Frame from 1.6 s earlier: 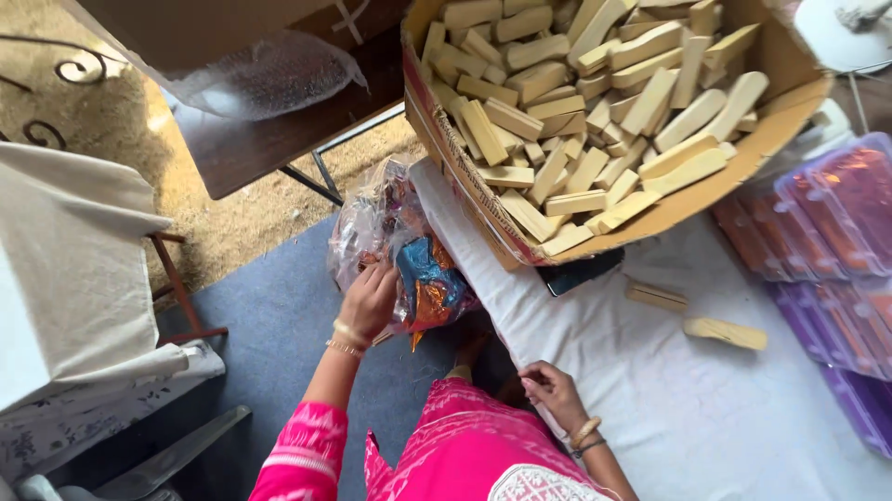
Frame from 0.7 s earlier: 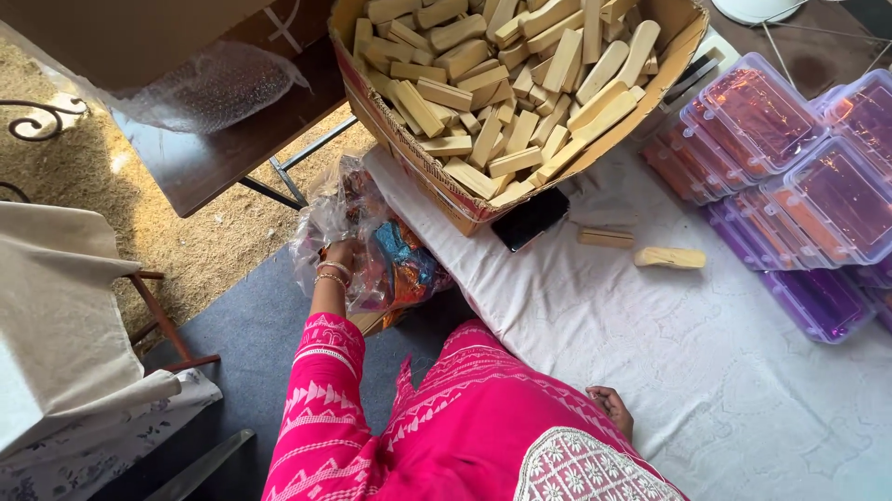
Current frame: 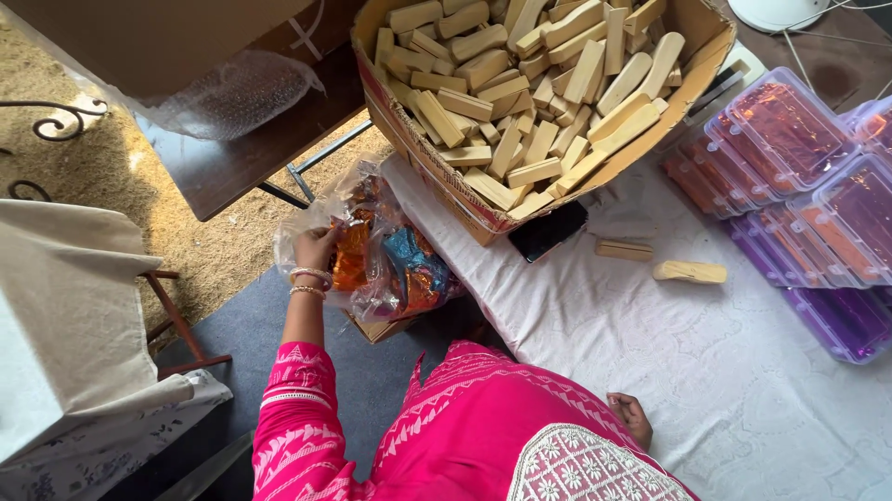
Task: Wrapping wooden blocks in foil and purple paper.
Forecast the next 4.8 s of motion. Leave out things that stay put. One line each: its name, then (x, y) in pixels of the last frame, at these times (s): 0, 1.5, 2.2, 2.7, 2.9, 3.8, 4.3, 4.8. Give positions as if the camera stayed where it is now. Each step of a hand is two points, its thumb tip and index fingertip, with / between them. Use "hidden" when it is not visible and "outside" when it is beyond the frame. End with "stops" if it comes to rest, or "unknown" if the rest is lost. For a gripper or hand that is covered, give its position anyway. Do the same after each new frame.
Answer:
orange and silver foil sheet: (351, 252) (794, 451) (780, 425) (809, 439) (790, 436) (794, 450) stops
small stack of pale wooden blocks: (690, 273) (690, 273) (690, 273) (690, 273) (690, 273) (696, 283) (698, 401) (695, 399)
left hand: (336, 227)/(340, 234) (697, 437)/(714, 427) (656, 404)/(667, 404) (655, 431)/(680, 428) (618, 419)/(644, 418) (702, 305)/(722, 286) (698, 405)/(711, 394) (678, 398)/(719, 387)
right hand: (612, 399)/(610, 394) (715, 437)/(722, 429) (768, 432)/(776, 435) (684, 426)/(729, 416) (659, 434)/(715, 410) (697, 431)/(733, 420) (721, 437)/(767, 425) (715, 431)/(757, 417)

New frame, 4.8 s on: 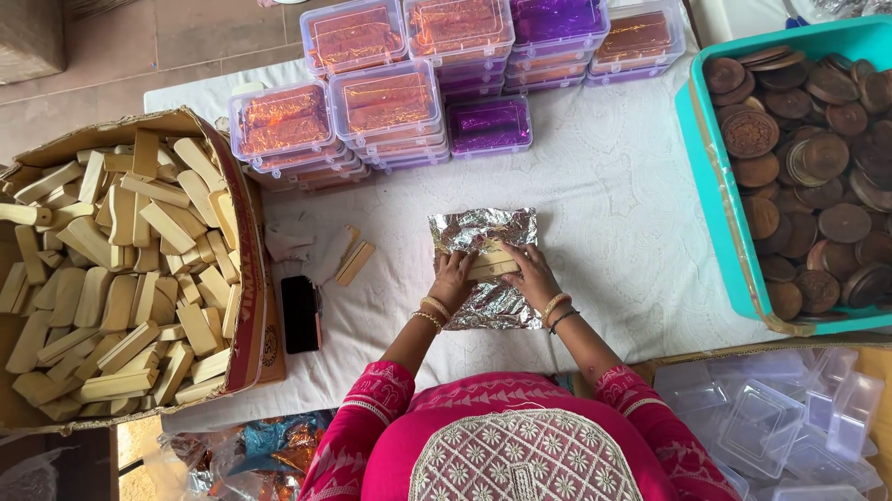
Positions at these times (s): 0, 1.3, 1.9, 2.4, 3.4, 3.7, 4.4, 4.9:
left hand: (475, 283)/(477, 248) (464, 249)/(464, 245) (454, 277)/(463, 272) (467, 264)/(465, 247) (482, 277)/(473, 241) (481, 279)/(472, 243) (470, 277)/(470, 249) (475, 284)/(473, 254)
right hand: (503, 277)/(502, 242) (497, 279)/(503, 246) (507, 275)/(499, 261) (510, 271)/(505, 266) (490, 253)/(488, 234) (483, 275)/(481, 244) (499, 284)/(482, 252) (501, 288)/(482, 255)

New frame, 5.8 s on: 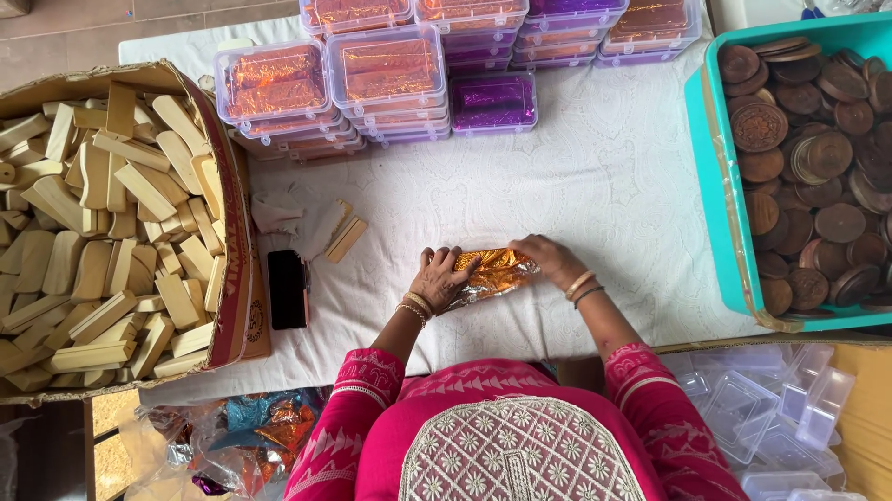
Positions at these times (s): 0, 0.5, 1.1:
right hand: (527, 257)/(506, 248) (495, 314)/(489, 282) (494, 264)/(496, 260)

